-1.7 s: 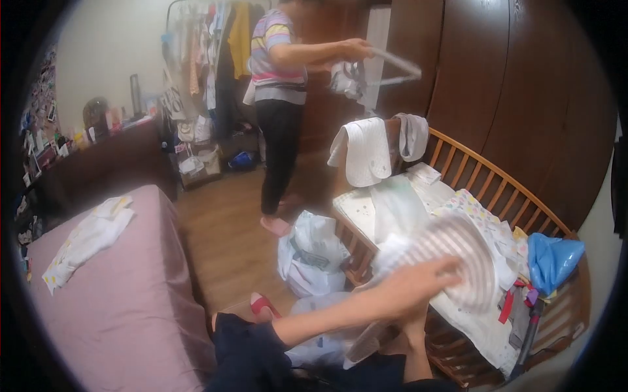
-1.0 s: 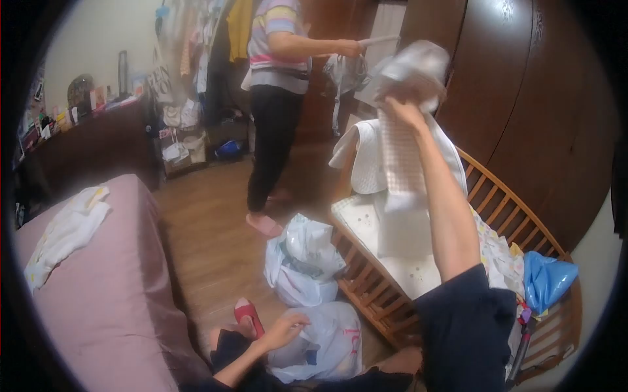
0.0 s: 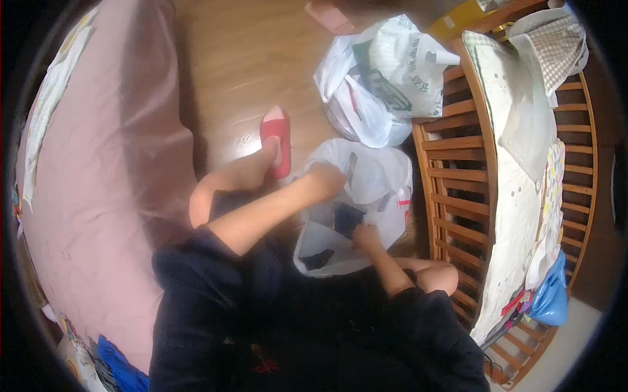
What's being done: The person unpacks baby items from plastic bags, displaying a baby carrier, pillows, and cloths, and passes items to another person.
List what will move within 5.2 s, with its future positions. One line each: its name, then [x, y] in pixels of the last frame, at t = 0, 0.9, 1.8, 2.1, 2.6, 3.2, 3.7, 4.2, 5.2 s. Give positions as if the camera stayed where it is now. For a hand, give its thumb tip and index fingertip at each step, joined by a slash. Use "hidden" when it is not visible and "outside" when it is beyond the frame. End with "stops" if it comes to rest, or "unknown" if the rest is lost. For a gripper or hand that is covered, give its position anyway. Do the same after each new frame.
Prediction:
white plastic bag with red print: [353, 204] [350, 198] [360, 221] stops
translucent zip bag of small baby items: hidden [376, 218] [380, 235] [423, 305] [449, 360] [443, 381] [443, 378] [419, 366] [388, 352]
left hand: [333, 187]/[333, 181] [343, 187]/[348, 179] [366, 207]/[362, 188] [407, 279]/[401, 265] [467, 310]/[464, 306] [462, 345]/[464, 344] [465, 350]/[461, 347] [427, 309]/[426, 310] [427, 310]/[418, 298]
right hand: [356, 238]/[358, 233] [385, 190]/[389, 180] [417, 213]/[412, 213] [464, 252]/[458, 245] [485, 334]/[500, 325] [471, 369]/[479, 363] [448, 354]/[452, 354] [430, 359]/[437, 348] [409, 307]/[402, 300]

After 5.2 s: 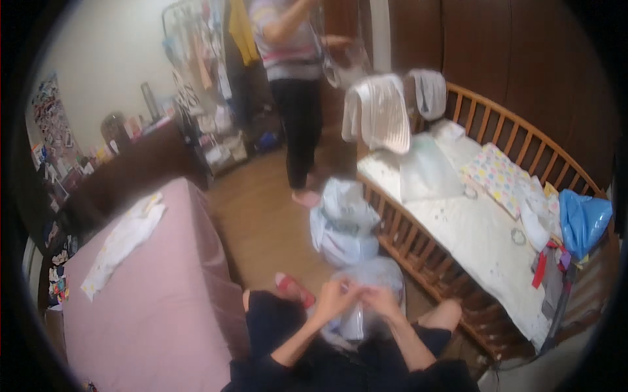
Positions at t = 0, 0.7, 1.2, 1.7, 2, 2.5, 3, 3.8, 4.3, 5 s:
translucent zip bag of small baby items: [353, 319] [353, 320] [364, 301] [365, 311] [360, 310] [350, 288] [349, 304] stops
left hand: [356, 281]/[348, 279] [353, 293]/[353, 290] [331, 299]/[328, 298] [332, 315]/[328, 313] [330, 326]/[329, 324] [304, 317]/[306, 316] [279, 313]/[279, 314] [288, 297]/[278, 282] [299, 280]/[294, 277] [158, 144]/[180, 145]
right hand: [358, 293]/[355, 294] [361, 294]/[359, 295] [390, 286]/[391, 286] [382, 288]/[384, 287] [372, 285]/[373, 284] [343, 251]/[341, 249] [372, 294]/[373, 296] [419, 298]/[422, 284] [406, 290]/[410, 281] [299, 115]/[284, 135]

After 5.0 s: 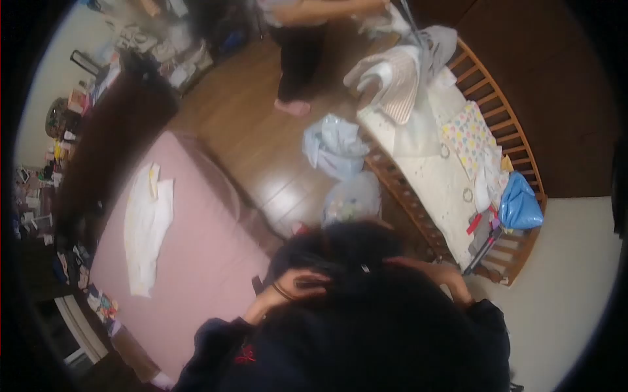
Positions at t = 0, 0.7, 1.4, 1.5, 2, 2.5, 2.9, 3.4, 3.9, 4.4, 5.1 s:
left hand: [321, 288]/[328, 277] [197, 272]/[199, 261] [186, 123]/[189, 104] [172, 124]/[178, 110] [174, 137]/[176, 132] [172, 75]/[174, 64] [234, 113]/[250, 107] [239, 119]/[250, 112] [228, 131]/[247, 112] [159, 147]/[171, 138] [157, 146]/[157, 134]
right hand: [400, 285]/[384, 267] [339, 242]/[326, 238] [264, 116]/[263, 114] [278, 89]/[267, 79] [227, 113]/[224, 101] [226, 109]/[225, 104] [267, 126]/[269, 123] [290, 217]/[292, 211] [271, 158]/[282, 145] [223, 93]/[226, 86] [203, 98]/[201, 89]

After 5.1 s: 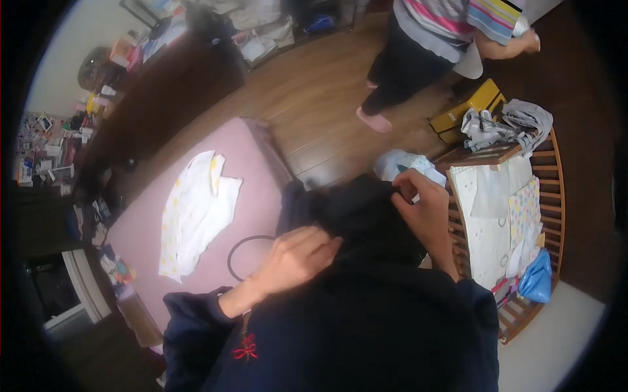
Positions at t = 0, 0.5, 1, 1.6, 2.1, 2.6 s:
left hand: [332, 252]/[337, 240] [317, 255]/[329, 251] [310, 221]/[317, 213] [318, 212]/[321, 200] [324, 224]/[319, 208] [329, 221]/[331, 210]
right hand: [396, 195]/[399, 183] [395, 199]/[402, 192] [385, 205]/[375, 205] [373, 230]/[348, 211] [371, 218]/[347, 202] [372, 214]/[353, 199]

